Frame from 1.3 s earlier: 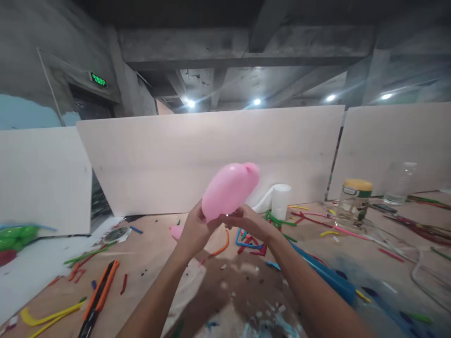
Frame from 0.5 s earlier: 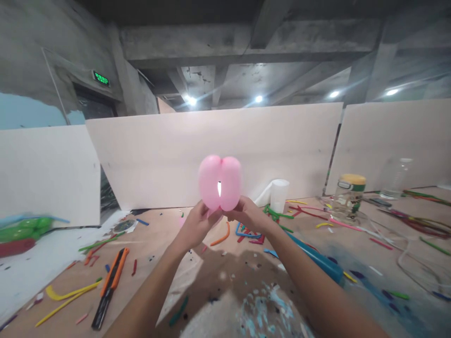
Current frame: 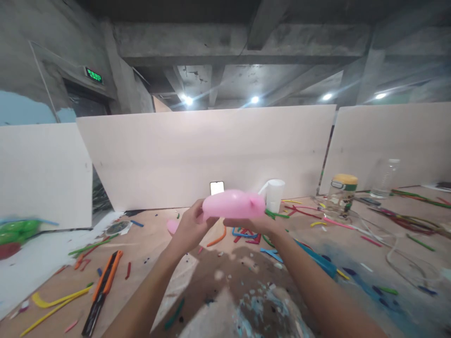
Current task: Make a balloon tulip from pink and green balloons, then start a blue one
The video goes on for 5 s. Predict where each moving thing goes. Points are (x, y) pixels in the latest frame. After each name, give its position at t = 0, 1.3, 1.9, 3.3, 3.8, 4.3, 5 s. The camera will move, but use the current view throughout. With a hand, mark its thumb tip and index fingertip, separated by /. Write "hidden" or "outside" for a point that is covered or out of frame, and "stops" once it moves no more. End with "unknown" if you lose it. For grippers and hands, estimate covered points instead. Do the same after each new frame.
pink twisted balloon: (224, 205) (183, 218) (181, 217) (195, 207) (195, 207) (196, 210) (196, 213)
left hand: (218, 216)/(216, 202) (171, 190)/(179, 200) (166, 189)/(177, 191) (213, 214)/(209, 217) (214, 213)/(209, 212) (212, 212)/(207, 210) (208, 211)/(205, 211)

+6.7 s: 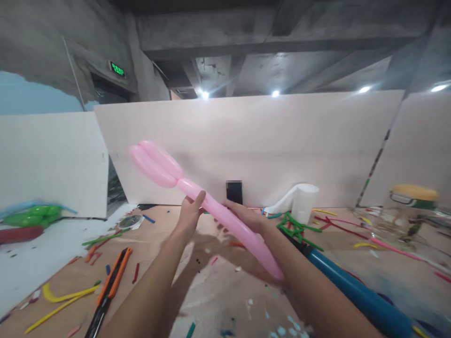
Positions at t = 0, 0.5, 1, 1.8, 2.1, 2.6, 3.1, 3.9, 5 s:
pink twisted balloon: (210, 204) (222, 198) (213, 199) (212, 195) (215, 205) (200, 203) (205, 204) (236, 210) (252, 208)
left hand: (204, 191)/(203, 195) (240, 219)/(241, 209) (242, 218)/(237, 207) (222, 201)/(220, 198) (225, 220)/(225, 194) (231, 211)/(225, 216) (221, 201)/(228, 209) (214, 211)/(208, 201) (200, 201)/(200, 184)
right hand: (224, 202)/(222, 206) (245, 217)/(243, 229) (240, 224)/(244, 232) (226, 221)/(232, 216) (235, 219)/(230, 237) (227, 223)/(231, 227) (223, 220)/(225, 208) (252, 214)/(257, 210) (250, 211)/(246, 209)

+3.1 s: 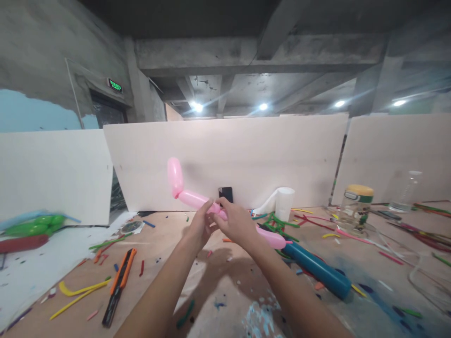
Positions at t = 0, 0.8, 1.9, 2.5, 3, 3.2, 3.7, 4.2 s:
pink twisted balloon: (201, 203) (224, 206) (236, 204) (216, 210) (204, 196) (199, 202) (210, 205) (224, 209)
left hand: (213, 200)/(218, 206) (208, 208)/(203, 201) (197, 200)/(197, 188) (216, 211)/(219, 200) (217, 208)/(213, 207) (217, 205)/(215, 207) (202, 196)/(203, 195) (204, 209)/(202, 195)
right hand: (215, 214)/(216, 206) (235, 208)/(240, 206) (234, 206)/(232, 206) unknown

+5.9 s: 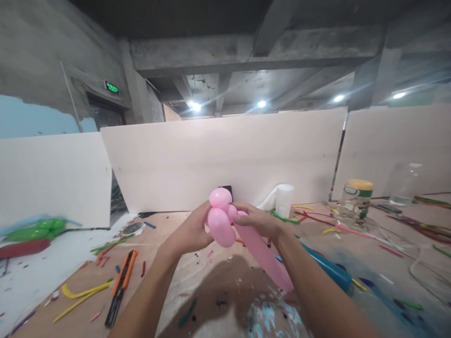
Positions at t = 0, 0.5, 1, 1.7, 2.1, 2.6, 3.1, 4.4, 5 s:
pink twisted balloon: (231, 220) (225, 221) (233, 234) (229, 232) (220, 245) (224, 220) (225, 204) (223, 208) (216, 198)
left hand: (222, 229)/(231, 207) (220, 223)/(226, 209) (221, 242)/(241, 213) (212, 232)/(234, 214) (207, 246)/(231, 233) (207, 222)/(220, 207) (194, 190)/(185, 178) (216, 205)/(213, 187) (218, 211)/(214, 198)
right hand: (232, 217)/(220, 214) (229, 221)/(236, 227) (241, 229)/(242, 232) (238, 237)/(232, 232) (243, 247)/(227, 229) (241, 231)/(232, 216) (218, 211)/(222, 188) (229, 197)/(228, 191) (221, 214)/(220, 188)

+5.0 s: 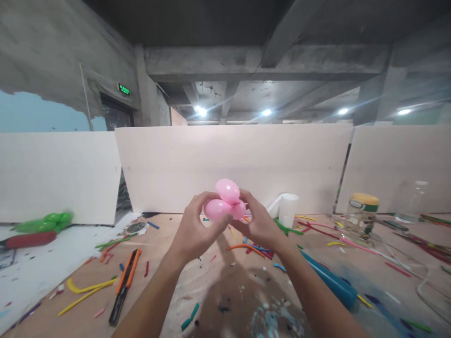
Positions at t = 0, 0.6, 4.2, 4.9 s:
pink twisted balloon: (227, 202) (231, 202) hidden (191, 225)
uninflated green balloon: (285, 228) (285, 228) (285, 228) (290, 220)
left hand: (230, 215)/(226, 202) (238, 235)/(245, 218) unknown
right hand: (231, 218)/(231, 193) (240, 207)/(239, 184) (278, 227)/(280, 228) (278, 205)/(281, 204)

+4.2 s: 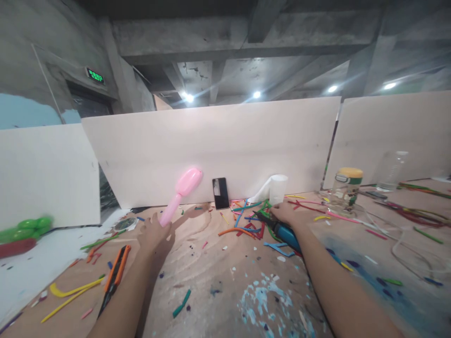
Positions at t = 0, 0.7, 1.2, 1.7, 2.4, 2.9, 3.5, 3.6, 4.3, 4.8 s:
pink twisted balloon: hidden (180, 216) (173, 226) stops
uninflated green balloon: (264, 209) (269, 202) (235, 204) (239, 218) (261, 204) (248, 209) (230, 213) (229, 217) (214, 222) (222, 241)
blue balloon hand pump: (286, 235) (286, 235) (286, 235) (286, 235) (286, 235) (286, 235) (286, 235) (286, 235) (283, 235) (277, 232)
right hand: (269, 209)/(270, 209) (265, 187)/(269, 186) (228, 181)/(229, 178) (271, 213)/(271, 213) (256, 191)/(259, 193) (240, 197)/(246, 196) (249, 226)/(254, 224) (250, 226)/(254, 225) (242, 211)/(241, 211) (238, 212)/(239, 211)

